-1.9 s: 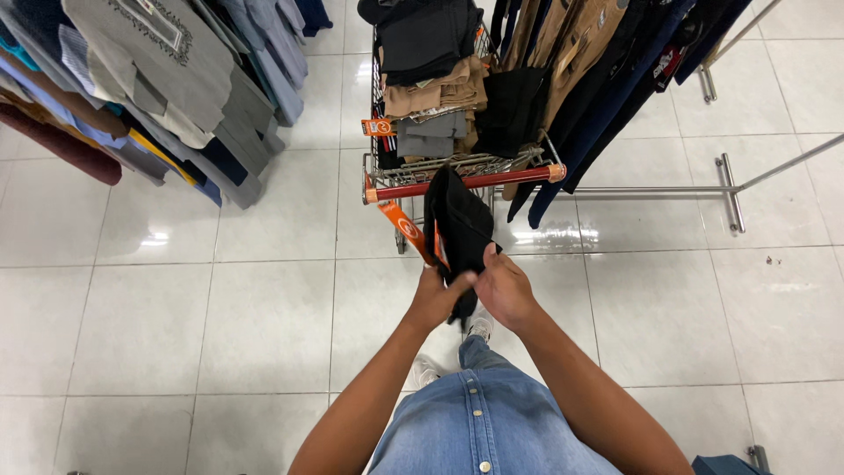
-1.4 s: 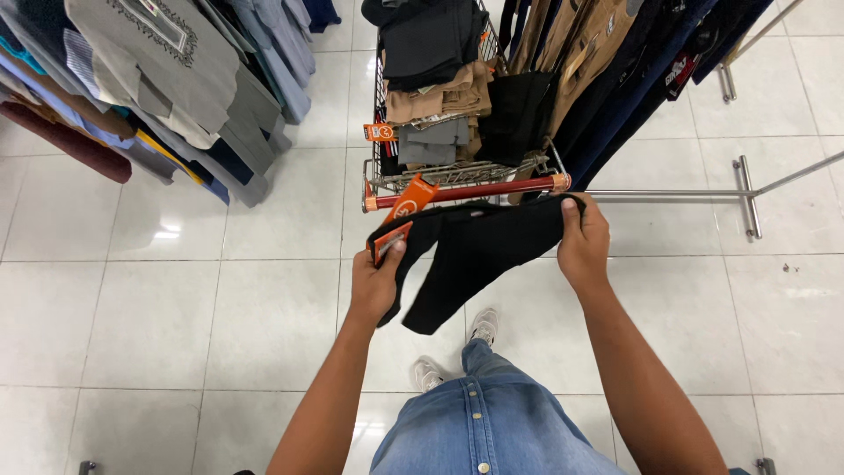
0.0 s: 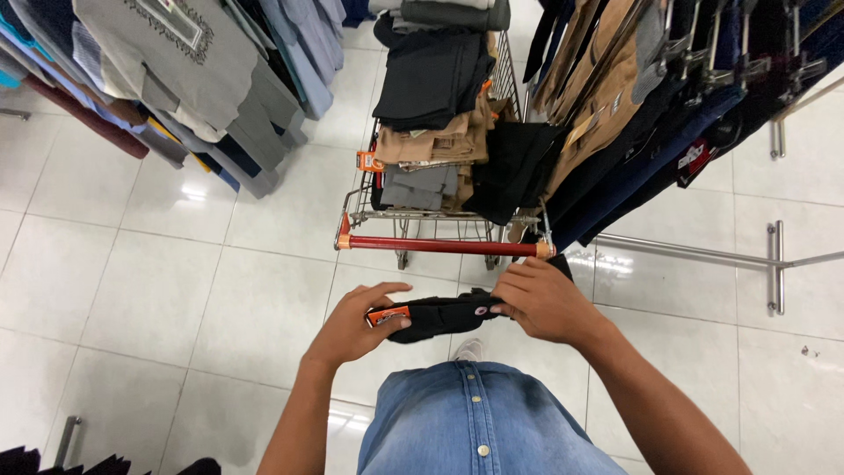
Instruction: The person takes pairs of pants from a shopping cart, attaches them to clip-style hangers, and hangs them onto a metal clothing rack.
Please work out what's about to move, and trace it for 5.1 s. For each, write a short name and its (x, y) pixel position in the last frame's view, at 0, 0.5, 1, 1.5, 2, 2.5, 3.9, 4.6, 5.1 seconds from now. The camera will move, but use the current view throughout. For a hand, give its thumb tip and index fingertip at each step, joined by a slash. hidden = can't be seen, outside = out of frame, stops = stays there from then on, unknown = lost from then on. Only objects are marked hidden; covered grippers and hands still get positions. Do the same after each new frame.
black pants with orange tag: (442, 317) (465, 323) (475, 301) (488, 300) (481, 314) (478, 319) (446, 220) (463, 201) (463, 201)
left hand: (407, 325)/(410, 289) (450, 321)/(448, 311) (461, 305)/(462, 299) (478, 307)/(479, 304) (481, 335)/(477, 318) (460, 308)/(444, 296) (444, 180)/(439, 160) (638, 323)/(630, 321) (753, 367)/(748, 370)
right hand: (487, 308)/(500, 300) (483, 313)/(499, 306) (489, 311)/(504, 305) (486, 321)/(497, 300) (482, 332)/(499, 327) (468, 300)/(485, 295) (453, 165)/(467, 158) (625, 356)/(622, 357) (668, 415)/(665, 414)

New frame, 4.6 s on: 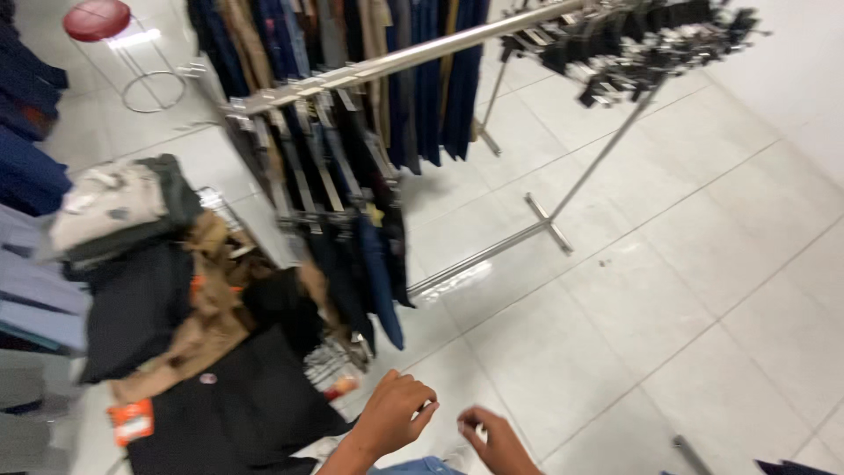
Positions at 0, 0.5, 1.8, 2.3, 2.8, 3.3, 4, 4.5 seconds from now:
metal hanger with black clips: hidden hidden (541, 78) (535, 75) (531, 75) (521, 127) (515, 265) (466, 379)
left hand: (437, 404)/(431, 407) (528, 371)/(527, 375) (516, 86)/(517, 87) (515, 84)/(515, 75) (508, 90)/(507, 80) (510, 137)/(501, 128) (521, 260)/(510, 259) (474, 375)/(461, 379)
right hand: (459, 425)/(458, 426) (535, 420)/(533, 420) (580, 115)/(573, 127) (589, 104)/(588, 121) (611, 87)/(601, 113) (583, 140)/(578, 123) (560, 254)/(545, 248) (514, 353)/(495, 345)

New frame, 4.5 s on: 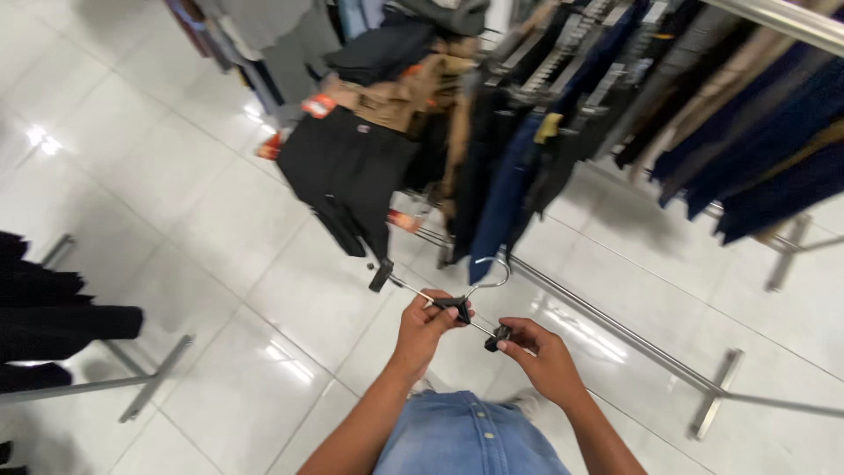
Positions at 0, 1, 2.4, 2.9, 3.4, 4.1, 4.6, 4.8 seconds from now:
black pants with orange tag: (346, 169) (346, 169) (321, 142) (318, 152) (307, 144) (314, 158) (326, 165) (335, 168)
metal hanger with black clips: (451, 306) (373, 205) (355, 110) (341, 91) (330, 83) (331, 90) (330, 91) (335, 97)
left hand: (457, 309)/(449, 300) (370, 238)/(377, 225) (303, 108)/(314, 100) (307, 113)/(313, 112) (295, 110)/(302, 101) (297, 119)/(301, 119) (300, 127)/(298, 125) (300, 127)/(298, 124)
right hand: (499, 343)/(498, 325) (320, 186)/(317, 180) (334, 96)/(348, 90) (319, 83)/(331, 76) (300, 80)/(305, 75) (293, 82)/(301, 81) stops

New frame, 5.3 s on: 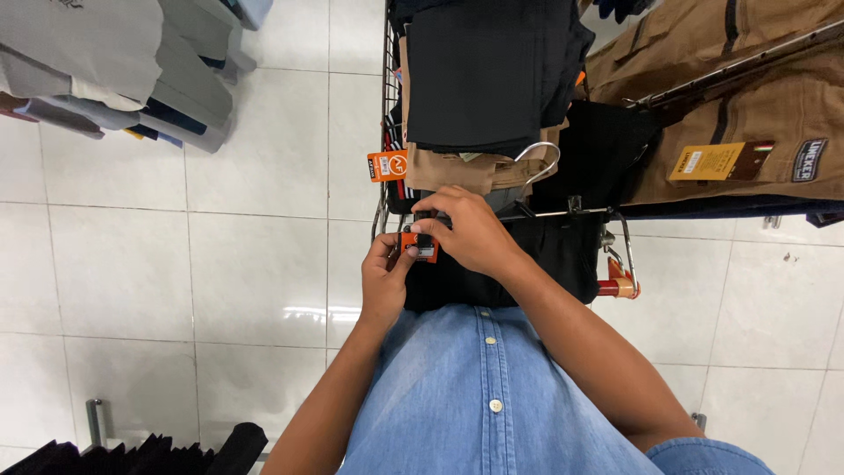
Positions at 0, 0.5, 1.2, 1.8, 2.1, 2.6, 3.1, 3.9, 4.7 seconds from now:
black pants with orange tag: (508, 270) (503, 269) (512, 263) (502, 268) (494, 280) (526, 308) (587, 390) outside (569, 472)
metal hanger with black clips: (514, 212) (515, 209) (516, 204) (505, 211) (496, 234) (458, 302) (519, 397) outside (535, 462)
left hand: (416, 246)/(409, 243) (417, 244)/(411, 238) (429, 233)/(423, 227) (423, 232)/(420, 230) (409, 247)/(406, 244) (550, 349)/(533, 283) (614, 432)/(609, 396) outside outside
right hand: (415, 218)/(414, 206) (423, 215)/(421, 200) (421, 224)/(418, 185) (559, 242)/(569, 237) (559, 258)/(572, 268) (526, 320)/(529, 306) (604, 393)/(595, 385) (625, 471)/(630, 471) (613, 463)/(622, 425)

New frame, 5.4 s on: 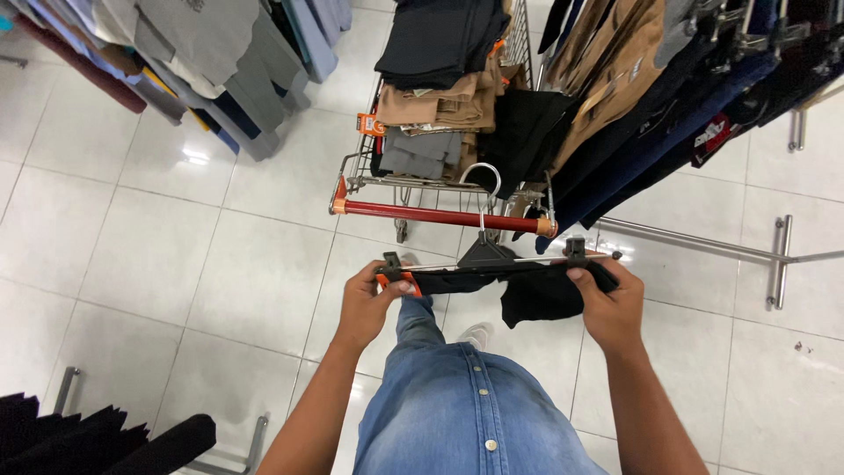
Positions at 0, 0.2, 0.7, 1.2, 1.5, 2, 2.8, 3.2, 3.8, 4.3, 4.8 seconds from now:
black pants with orange tag: (508, 284) (505, 279) (537, 283) (591, 319) (634, 330) (741, 312) outside outside outside (799, 85) (822, 69)
metal hanger with black clips: (484, 255) (495, 245) (515, 252) (537, 290) (562, 296) (664, 283) (833, 216) (833, 219) (766, 126) (751, 8) outside
left hand: (417, 285)/(410, 271) (416, 269)/(410, 248) (447, 286)/(457, 255) (510, 341)/(532, 287) (598, 329)/(596, 312) (717, 291)/(716, 281) outside outside outside outside outside
right hand: (570, 261)/(572, 262) (582, 257)/(579, 250) (636, 261)/(618, 245) (654, 307)/(637, 281) (674, 314)/(669, 292) (774, 288)/(763, 274) outside outside (837, 106)/(822, 114) outside outside

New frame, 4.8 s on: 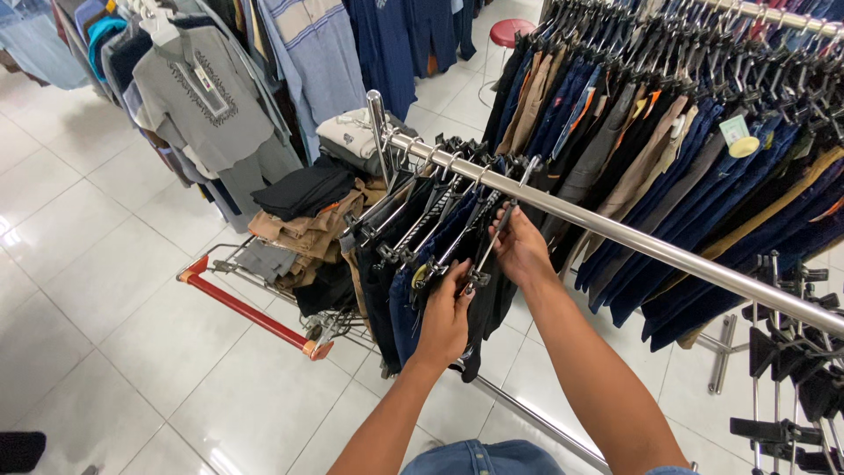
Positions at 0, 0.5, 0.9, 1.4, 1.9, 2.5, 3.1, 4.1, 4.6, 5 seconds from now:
black pants with orange tag: (488, 297) (478, 293) (488, 295) (490, 288) (489, 284) (490, 279) (480, 301) (446, 305) (431, 304) (428, 297)
left hand: (469, 288)/(467, 260) (464, 296)/(460, 283) (463, 291)/(458, 268) (469, 304)/(461, 275) (466, 304)/(456, 280) (455, 335)/(420, 316) (450, 335)/(439, 331) (452, 350)/(441, 366) (447, 363)/(437, 376) (449, 371)/(440, 380)
right hand: (514, 206)/(505, 205) (509, 226)/(500, 224) (497, 229)/(502, 233) (477, 188)/(486, 162) (471, 187)/(477, 158) (491, 327)/(494, 313) (473, 330)/(475, 307) (463, 330)/(460, 325) (456, 339)/(451, 334) (459, 356)/(459, 360)

